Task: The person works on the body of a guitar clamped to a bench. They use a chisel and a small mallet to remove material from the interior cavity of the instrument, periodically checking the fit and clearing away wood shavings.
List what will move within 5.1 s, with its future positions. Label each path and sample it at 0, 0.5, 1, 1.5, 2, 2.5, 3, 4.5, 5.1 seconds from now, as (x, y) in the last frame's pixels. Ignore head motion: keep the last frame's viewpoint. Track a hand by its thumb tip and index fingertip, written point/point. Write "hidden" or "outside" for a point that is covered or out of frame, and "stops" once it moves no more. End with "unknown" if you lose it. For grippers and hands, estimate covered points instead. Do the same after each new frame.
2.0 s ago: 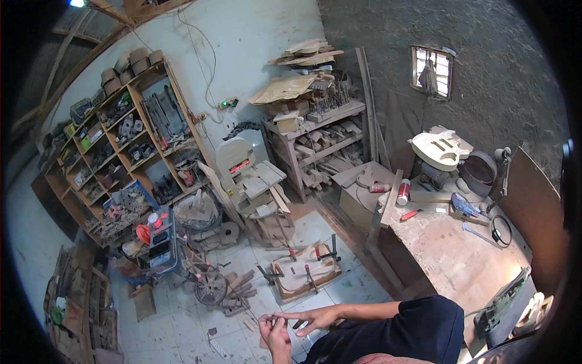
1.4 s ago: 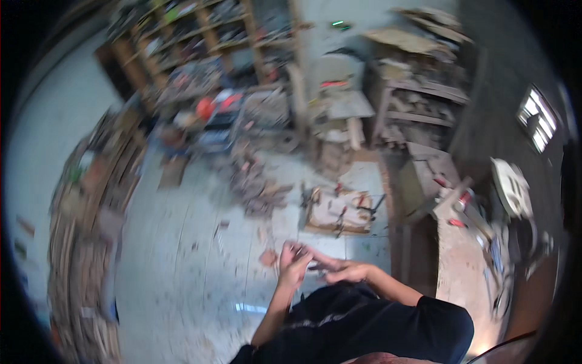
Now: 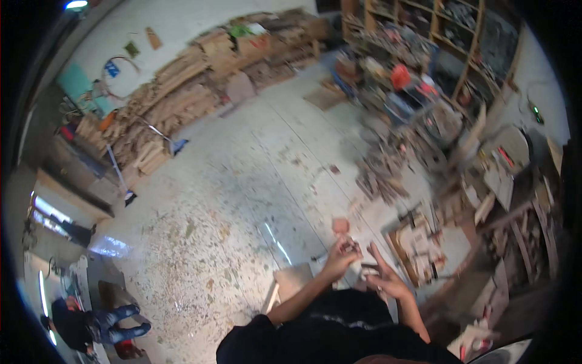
left hand: (359, 255)/(352, 244) (359, 234)/(351, 230) (361, 212)/(352, 210) (344, 213)/(338, 213) (346, 210)/(338, 211) (316, 194)/(310, 194) (229, 180)/(225, 183) (181, 255)/(184, 259) (193, 220)/(201, 222)
right hand: (366, 279)/(373, 245) (365, 260)/(362, 228) (375, 230)/(359, 203) (369, 232)/(349, 208) (365, 230)/(346, 206) (335, 205)/(316, 188) (243, 180)/(230, 178) (178, 230)/(176, 255) (172, 206)/(188, 221)

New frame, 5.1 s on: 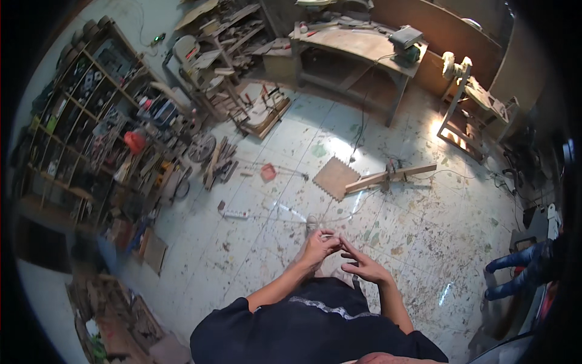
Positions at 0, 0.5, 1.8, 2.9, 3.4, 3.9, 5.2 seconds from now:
left hand: (337, 239)/(333, 232) (309, 262)/(304, 258) (278, 314)/(274, 312) outside/(303, 362) outside outside outside
right hand: (342, 268)/(343, 238) (312, 297)/(314, 262) (273, 353)/(278, 320) outside/(309, 363) outside outside outside

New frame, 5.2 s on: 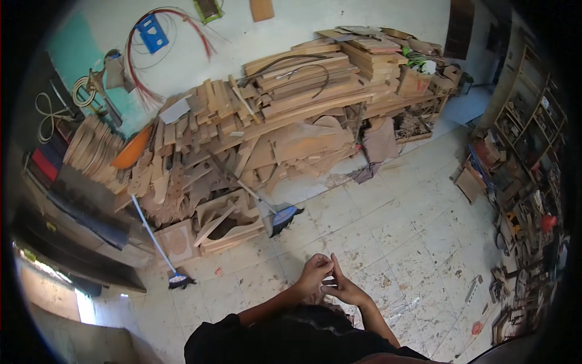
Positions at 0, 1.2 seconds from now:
left hand: (331, 260)/(329, 259) (236, 266)/(235, 261)
right hand: (322, 289)/(334, 255) (226, 287)/(232, 259)

